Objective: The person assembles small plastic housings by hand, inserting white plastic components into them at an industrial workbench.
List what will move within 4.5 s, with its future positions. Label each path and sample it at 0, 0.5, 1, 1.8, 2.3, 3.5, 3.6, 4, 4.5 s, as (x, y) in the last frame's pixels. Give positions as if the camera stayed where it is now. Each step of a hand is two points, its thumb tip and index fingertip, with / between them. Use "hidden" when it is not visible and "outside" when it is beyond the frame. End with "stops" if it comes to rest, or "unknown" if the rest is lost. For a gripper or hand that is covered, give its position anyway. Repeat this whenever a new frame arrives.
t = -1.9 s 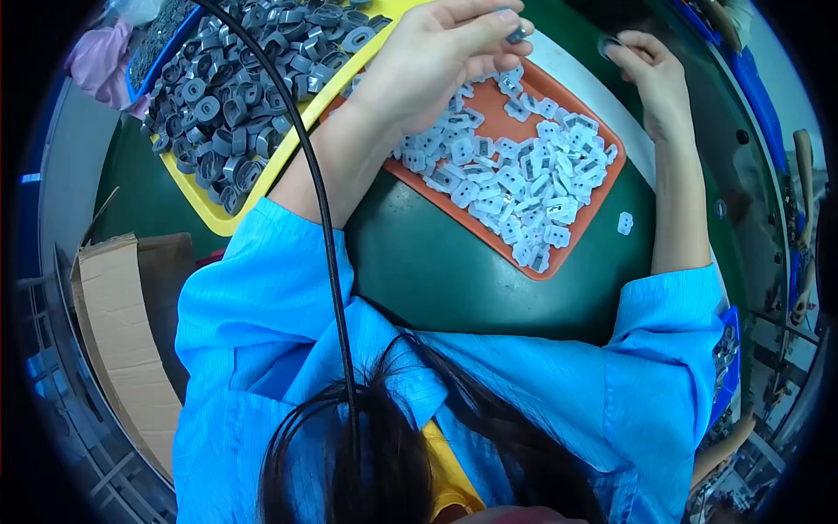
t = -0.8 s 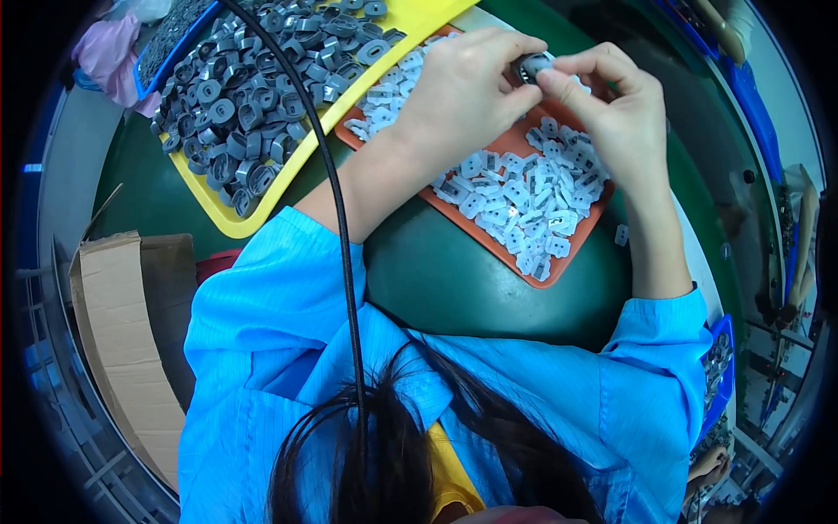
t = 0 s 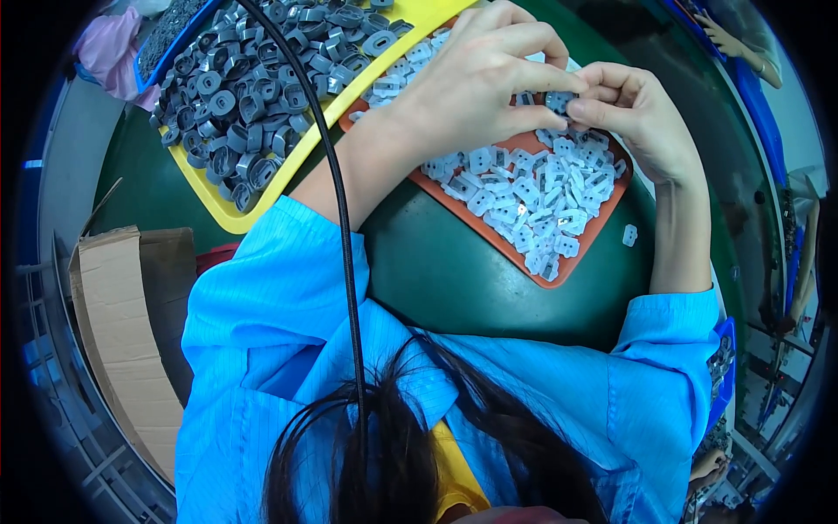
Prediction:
gray plastic housing: (560, 101) (579, 85) (713, 183) stops
gray plastic housing: hidden hidden hidden (522, 35) (541, 52) (571, 91) (579, 71) (570, 66) (603, 55)
gray plastic housing: hidden hidden hidden (491, 50) (505, 62) (527, 82) (527, 57) (525, 56) (536, 39)
left hand: (548, 113)/(578, 76) (578, 106)/(590, 69) outside (534, 55)/(531, 20) (544, 79)/(534, 32) (558, 107)/(578, 68) (556, 92)/(563, 57) (550, 68)/(554, 50) (536, 39)/(545, 27)
right hand: (571, 107)/(561, 91) (583, 72)/(565, 53) (633, 66)/(640, 59) (563, 110)/(565, 100) (572, 90)/(570, 93) (568, 95)/(569, 82) (576, 84)/(568, 70) (571, 70)/(567, 56) (617, 64)/(615, 45)

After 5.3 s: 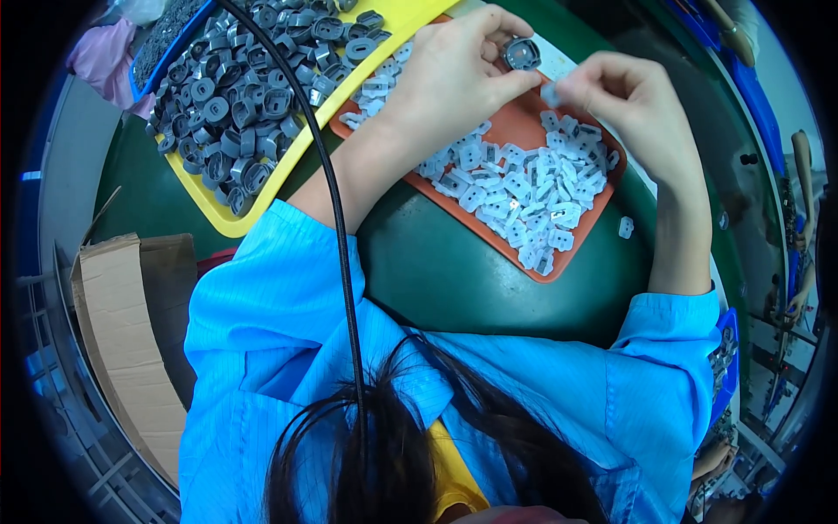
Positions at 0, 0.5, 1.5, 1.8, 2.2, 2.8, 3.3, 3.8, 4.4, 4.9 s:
gray plastic housing: (647, 100) (687, 151) (687, 151) (687, 151) (687, 151) (687, 151) (687, 151) (687, 151) (687, 151) hidden
gray plastic housing: (521, 54) (533, 64) (554, 87) (544, 85) (551, 101) (634, 69) (651, 93) stops
gray plastic housing: hidden hidden hidden hidden hidden hidden (514, 7) (509, 44) (543, 64) (552, 95)
gray plastic housing: hidden hidden hidden hidden hidden hidden (489, 34) (484, 56) (513, 75) (515, 85)
white plastic insert: (551, 94) (534, 65) (549, 86) (545, 85) hidden hidden hidden hidden hidden hidden
white plastic insert: hidden hidden hidden hidden hidden (540, 118) (529, 121) (531, 123) (541, 64) (552, 95)
left hand: (534, 80)/(523, 35) (545, 93)/(537, 49) (542, 86)/(574, 49) (542, 104)/(561, 69) (551, 118)/(573, 83) outside (504, 9)/outside (511, 59)/(504, 28) (541, 87)/(531, 50) (542, 110)/(557, 77)
right hand: (561, 94)/(569, 97) (545, 65)/(555, 64) (557, 87)/(553, 76) (554, 90)/(541, 70) (560, 100)/(548, 66) (623, 68)/(629, 57) (540, 126)/(540, 112) (538, 117)/(543, 110) (552, 69)/(558, 52) (555, 102)/(551, 90)

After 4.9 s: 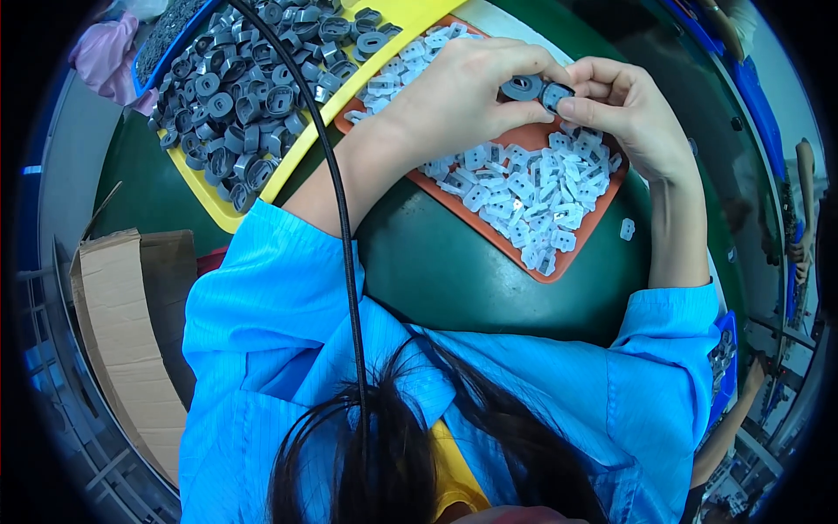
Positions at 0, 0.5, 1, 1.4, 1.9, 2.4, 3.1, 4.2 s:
gray plastic housing: (558, 97) (554, 65) (614, 49) (631, 65) (653, 92) (679, 128) stops
gray plastic housing: (521, 86) (533, 47) (510, 37) (494, 30) (530, 64) (545, 69) (534, 55) (545, 113)
white plastic insert: hidden hidden hidden hidden (554, 75) (546, 68) (539, 58) (543, 112)
left hand: (548, 111)/(563, 79) (514, 27)/(528, 23) (516, 24)/(519, 5) (486, 12)/(501, 8) (536, 94)/(542, 53) (542, 98)/(550, 48) (532, 74)/(539, 34) (542, 110)/(586, 96)
right hand: (560, 104)/(557, 92) (559, 79)/(558, 52) (609, 59)/(611, 47) (585, 89)/(595, 82) (555, 89)/(553, 81) (554, 77)/(552, 71) (550, 70)/(555, 61) (551, 120)/(547, 102)

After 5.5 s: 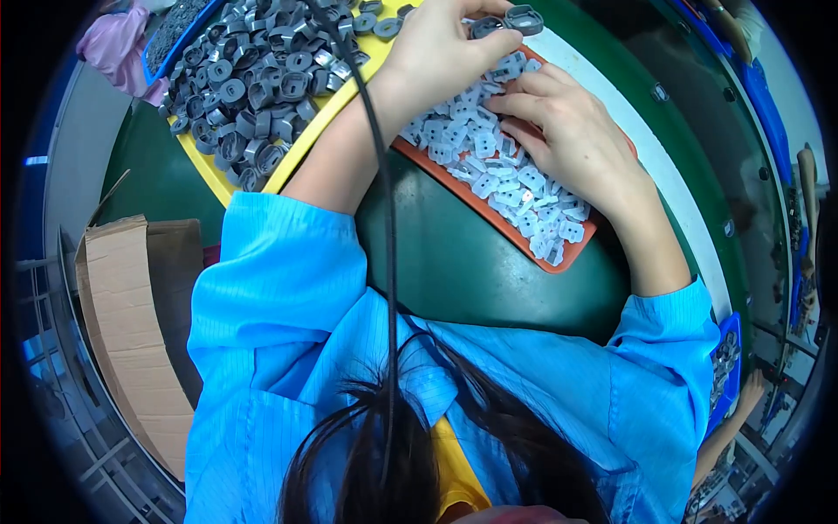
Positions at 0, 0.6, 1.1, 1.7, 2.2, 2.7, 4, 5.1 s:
gray plastic housing: (524, 20) (534, 45) (548, 58) (555, 83) (586, 59) hidden (680, 130) (680, 130)
gray plastic housing: (486, 28) (504, 59) (518, 67) (519, 81) (495, 58) (466, 34) (540, 63) (572, 75)
white plastic insert: hidden (556, 45) (549, 58) (555, 82) hidden hidden hidden hidden
left hand: (514, 36)/(510, 14) (536, 71)/(531, 31) (541, 74)/(547, 44) (544, 97)/(566, 60) (511, 56)/(515, 30) (490, 40)/outside (539, 84)/(539, 42) (573, 99)/(576, 58)
right hand: (509, 123)/(507, 108) (568, 57)/(562, 49) (559, 64)/(568, 54) (558, 89)/(557, 83) (591, 65)/(588, 49) (542, 91)/(533, 71) (558, 70)/(558, 70) (581, 74)/(561, 50)

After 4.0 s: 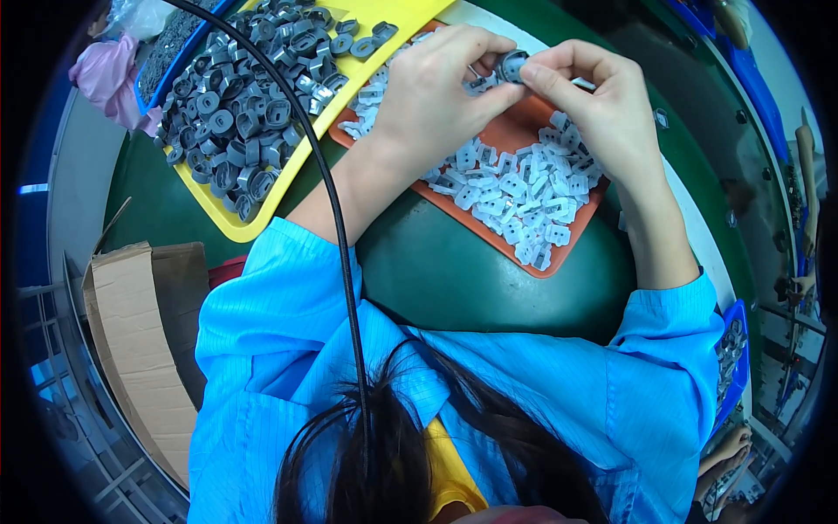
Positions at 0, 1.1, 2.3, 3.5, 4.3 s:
gray plastic housing: (513, 67) (545, 76) (634, 86) stops
gray plastic housing: hidden hidden (470, 48) (507, 58) (524, 74)
white plastic insert: hidden hidden hidden (510, 56) (523, 74)
left hand: (514, 88)/(510, 46) (546, 101)/(544, 59) (481, 63)/(471, 45) (518, 78)/(498, 41) (522, 97)/(519, 61)
right hand: (530, 73)/(532, 72) (552, 74)/(531, 52) (492, 119)/(494, 97) (521, 53)/(519, 50) (538, 69)/(540, 66)

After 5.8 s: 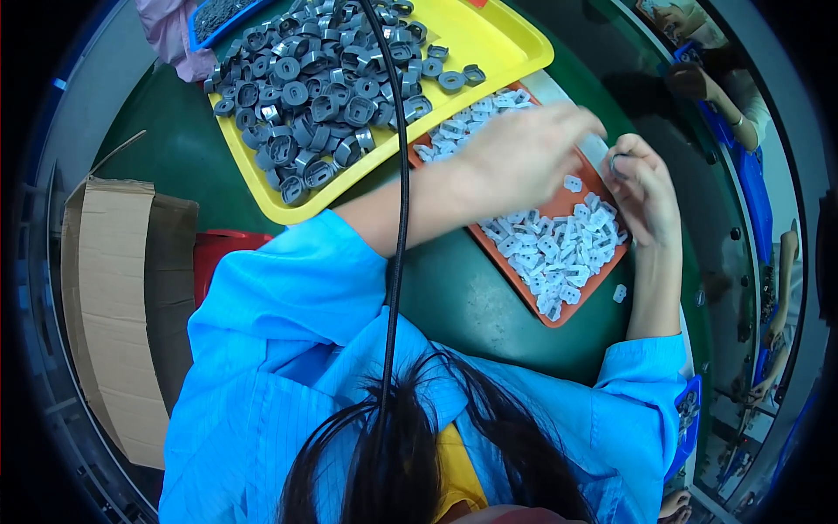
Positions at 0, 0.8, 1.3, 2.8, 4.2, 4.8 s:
gray plastic housing: (619, 166) (664, 185) (664, 185) (664, 185) hidden hidden
gray plastic housing: hidden (557, 97) (579, 139) (592, 155) hidden (669, 220)
gray plastic housing: hidden (534, 102) (558, 148) (565, 149) (566, 131) (569, 151)
left hand: (576, 162)/(587, 134) (570, 114)/(560, 84) (576, 160)/(577, 122) (583, 126)/(584, 126) (570, 157)/(574, 117) (569, 168)/(580, 140)
right hand: (619, 162)/(618, 150) (574, 185)/(587, 188) (585, 150)/(586, 148) (590, 170)/(598, 147) (586, 145)/(587, 136) (580, 150)/(574, 140)

